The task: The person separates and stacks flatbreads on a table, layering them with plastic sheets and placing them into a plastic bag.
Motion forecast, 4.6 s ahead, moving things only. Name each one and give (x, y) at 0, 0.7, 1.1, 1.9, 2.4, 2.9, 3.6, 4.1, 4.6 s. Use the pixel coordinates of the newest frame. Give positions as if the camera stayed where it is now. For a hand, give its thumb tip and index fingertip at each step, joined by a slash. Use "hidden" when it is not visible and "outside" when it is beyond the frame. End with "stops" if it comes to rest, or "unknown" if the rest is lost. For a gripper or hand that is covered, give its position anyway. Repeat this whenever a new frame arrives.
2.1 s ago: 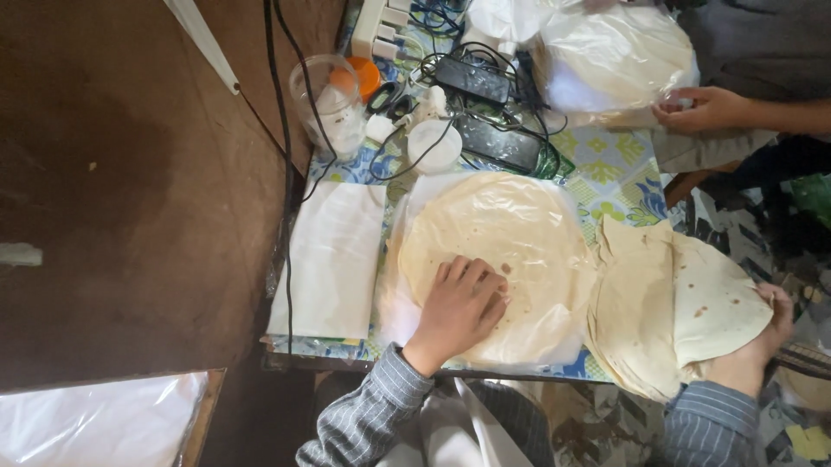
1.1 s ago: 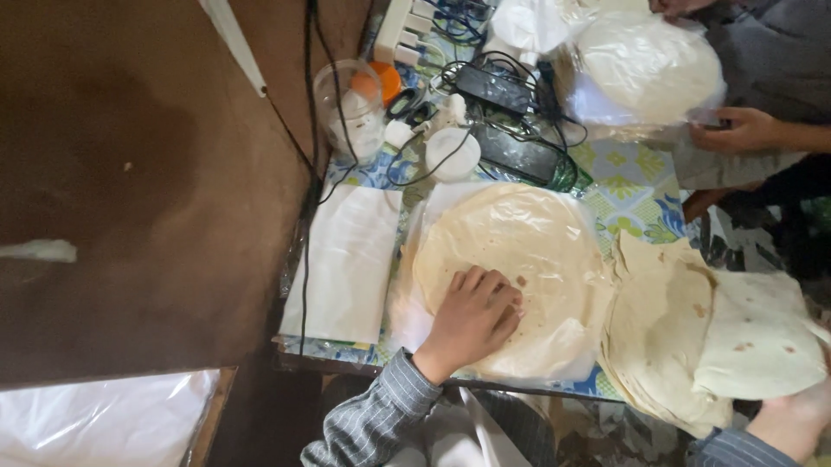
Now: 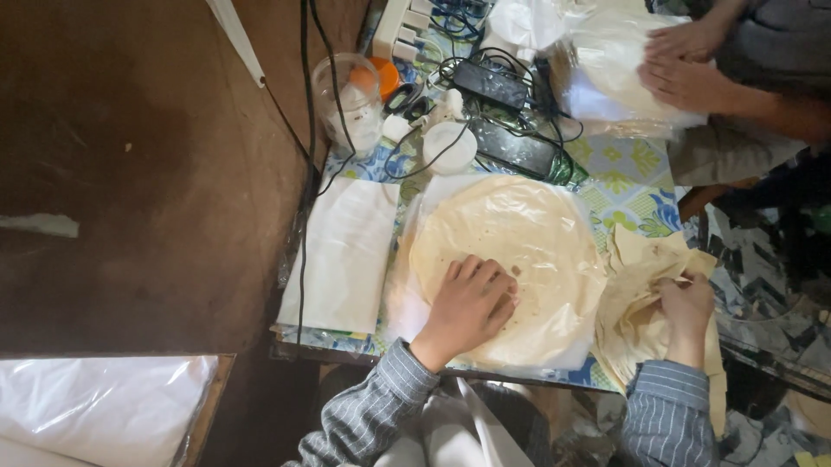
thin round flatbread: (675, 318) (671, 318) (665, 332) (668, 306) (670, 318) (665, 313) (773, 346) (672, 332) (658, 411)
left hand: (513, 304)/(511, 291) (513, 305)/(511, 291) (573, 336)/(557, 302) (658, 306)/(640, 266) (636, 288)/(632, 286) (641, 291)/(633, 291) (631, 288)/(625, 286) (695, 348)/(668, 285) (603, 351)/(599, 335)
right hand: (661, 276)/(671, 272) (657, 266)/(674, 268) (646, 306)/(651, 296) (663, 282)/(673, 262) (692, 306)/(702, 288) (677, 288)/(675, 264) outside unknown

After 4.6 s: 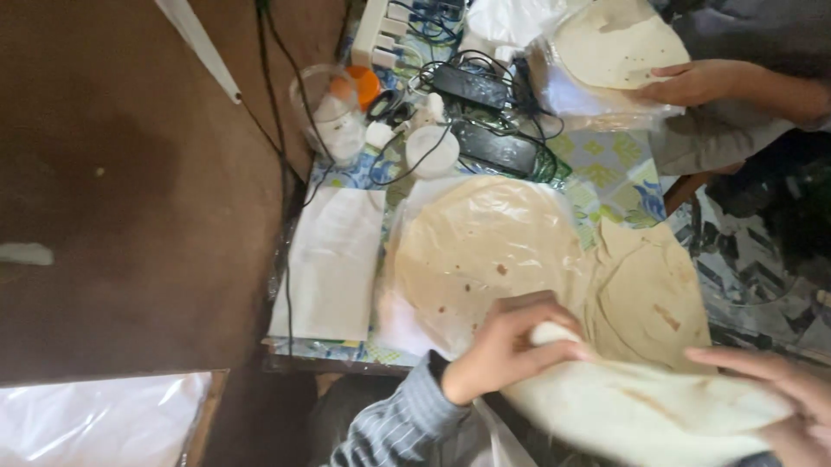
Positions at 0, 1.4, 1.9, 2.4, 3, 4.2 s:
thin round flatbread: (643, 409) (491, 266) (483, 264) stops
left hand: (583, 352)/(578, 336) (422, 244)/(414, 242) (411, 243)/(395, 235) (423, 281)/(371, 222) (364, 277)/(350, 254) (343, 290)/(329, 266)
right hand: (709, 413)/(685, 360) (570, 213)/(567, 222) (557, 218)/(573, 216) (544, 206)/(561, 188) (461, 253)/(496, 202) (346, 281)/(346, 250)

